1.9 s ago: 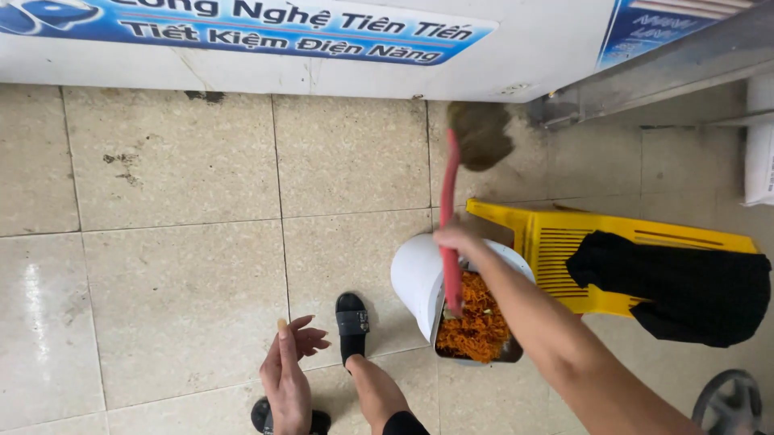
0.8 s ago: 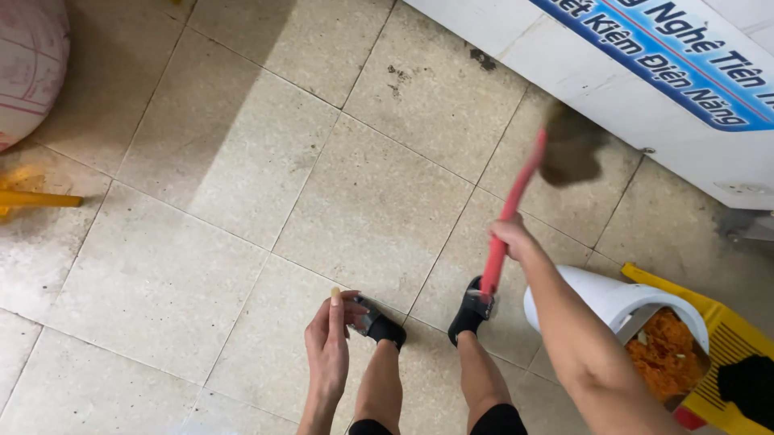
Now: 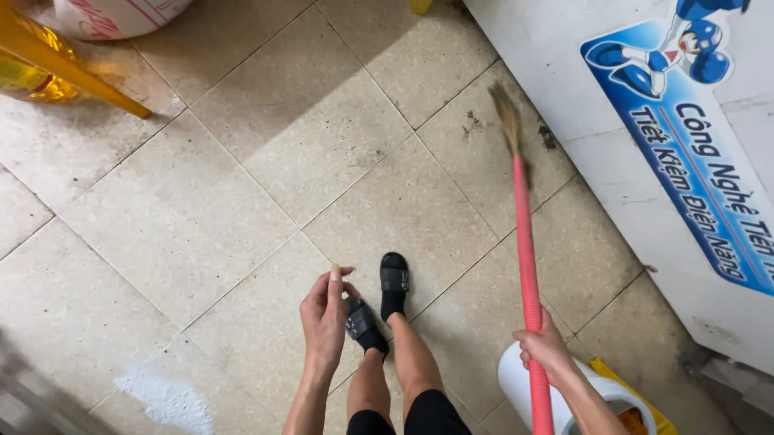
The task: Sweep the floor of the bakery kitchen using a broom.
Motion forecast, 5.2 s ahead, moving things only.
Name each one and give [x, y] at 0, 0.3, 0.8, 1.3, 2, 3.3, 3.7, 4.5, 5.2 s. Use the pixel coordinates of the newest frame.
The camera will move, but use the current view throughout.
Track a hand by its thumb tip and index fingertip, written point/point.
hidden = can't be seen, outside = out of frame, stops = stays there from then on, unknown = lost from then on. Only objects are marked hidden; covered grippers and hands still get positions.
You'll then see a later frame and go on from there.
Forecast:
grass broom with red handle: [522, 217] [500, 157] [357, 185] [524, 243] [225, 286] [294, 78] [191, 187] [57, 188] [176, 247]
left hand: [336, 272]/[354, 271] [333, 271]/[349, 269] [343, 244]/[361, 239] [290, 314]/[313, 303] [102, 422]/[143, 393] [70, 352]/[107, 326] outside/[66, 422] outside outside
right hand: [513, 328]/[526, 302] [470, 206]/[472, 202] [436, 278]/[420, 238] [517, 322]/[525, 309] [277, 368]/[285, 327] [373, 169]/[372, 138] [268, 235]/[266, 213] [68, 203]/[84, 213] [237, 325]/[259, 314]

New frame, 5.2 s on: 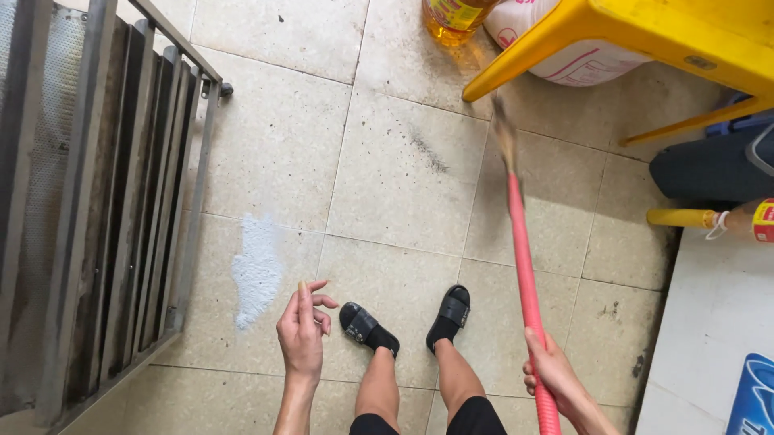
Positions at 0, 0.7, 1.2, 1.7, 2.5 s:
grass broom with red handle: [520, 236] [318, 111] [394, 298] [312, 112] [390, 111]
left hand: [303, 289]/[326, 284] [194, 331]/[226, 313] [190, 354]/[211, 327] [91, 373]/[63, 347] unknown
right hand: [523, 324]/[520, 325] [332, 145]/[326, 165] [373, 322]/[372, 335] [324, 151]/[326, 166] [406, 150]/[414, 157]

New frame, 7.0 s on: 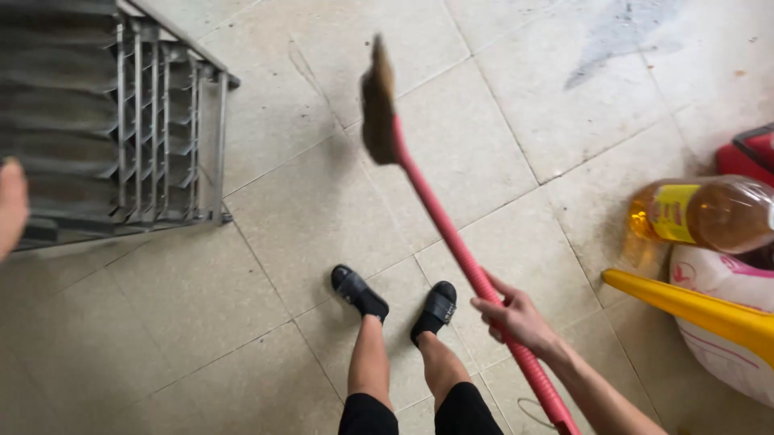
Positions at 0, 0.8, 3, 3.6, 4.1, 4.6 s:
grass broom with red handle: [426, 196] [478, 82] [381, 82] [246, 50] [228, 60] outside
wheeled metal baking rack with trays: [97, 139] [44, 122] outside outside stops
left hand: [36, 178]/[40, 176] outside outside [238, 71]/[244, 98] [178, 14]/[190, 28] outside
right hand: [476, 303]/[480, 267] [484, 150]/[500, 132] [427, 126]/[432, 124] [303, 144]/[314, 119] [275, 104]/[281, 100] [410, 25]/[438, 3]

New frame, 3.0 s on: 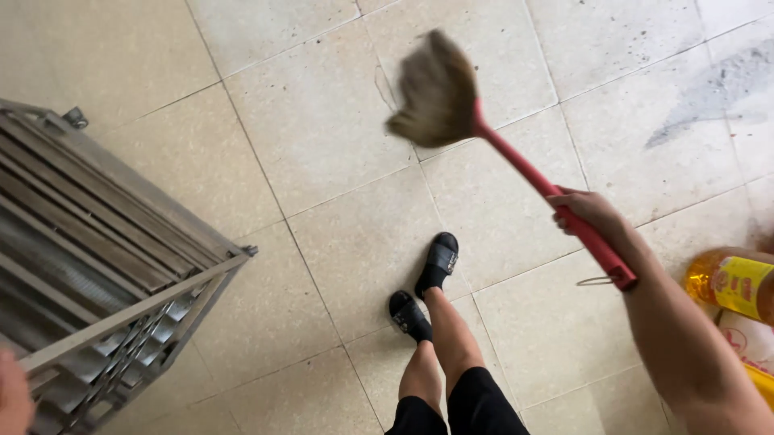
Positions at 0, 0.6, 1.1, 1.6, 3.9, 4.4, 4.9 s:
grass broom with red handle: [498, 143] [392, 114] [336, 96] [574, 18] outside outside outside
wheeled metal baking rack with trays: [85, 278] [142, 216] stops
left hand: [59, 344]/[53, 366] [408, 156]/[404, 179] [357, 91]/[359, 101] [316, 45]/[318, 49] outside outside outside
right hand: [548, 199]/[545, 192] [449, 226]/[450, 191] [382, 149]/[384, 142] [555, 100]/[583, 78] outside outside outside

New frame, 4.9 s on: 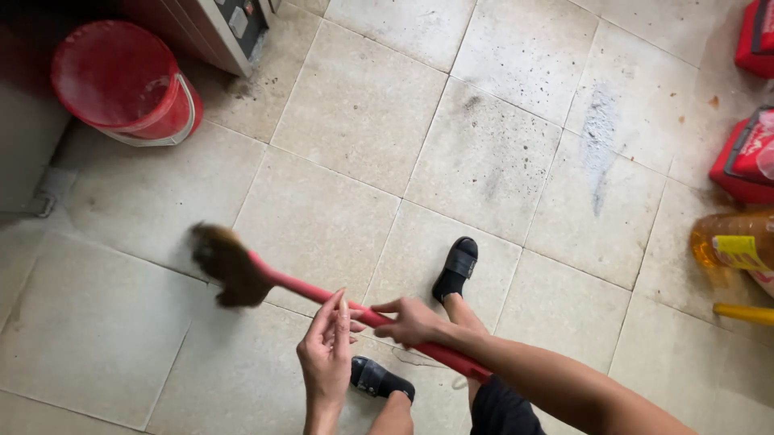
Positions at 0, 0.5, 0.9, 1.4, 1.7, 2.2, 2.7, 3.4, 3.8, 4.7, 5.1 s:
grass broom with red handle: [307, 290] [416, 68] [588, 26] [517, 153] [600, 65] [605, 56] [481, 244] outside [603, 166] outside [668, 64]
left hand: [344, 309]/[342, 289] [433, 208]/[426, 200] [503, 133]/[481, 119] [550, 108]/[537, 99] [547, 75]/[541, 76] outside/[497, 1] outside outside outside outside outside
right hand: [378, 329]/[372, 303] [454, 112]/[452, 111] [590, 86]/[600, 71] [579, 195]/[563, 188] [631, 117]/[629, 111] [586, 156]/[610, 150] [443, 224]/[446, 228] outside [521, 155]/[546, 175] outside [606, 41]/[619, 70]

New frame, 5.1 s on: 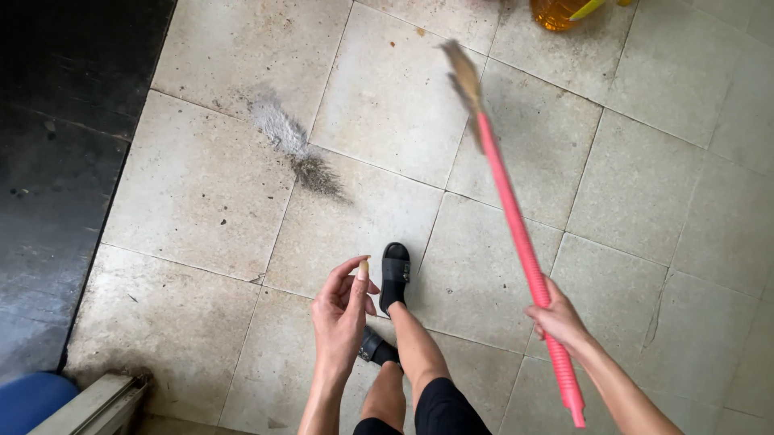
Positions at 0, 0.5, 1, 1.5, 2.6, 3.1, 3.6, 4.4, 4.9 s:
grass broom with red handle: [505, 193] [447, 130] [337, 107] [448, 109] [385, 236] [105, 74] [111, 94] [200, 28] [126, 167]
left hand: [365, 274]/[368, 259] [358, 202]/[359, 190] [339, 160]/[339, 148] [244, 166]/[254, 156] [95, 162]/[120, 150] outside outside [138, 133]/[152, 126] [40, 145]/[63, 130]
right hand: [523, 308]/[532, 270] [421, 211]/[437, 196] [387, 201]/[383, 176] [430, 173]/[430, 173] [351, 292]/[356, 293] [64, 109]/[73, 109] [177, 190]/[192, 169] [269, 34]/[265, 31] [235, 186]/[221, 165]

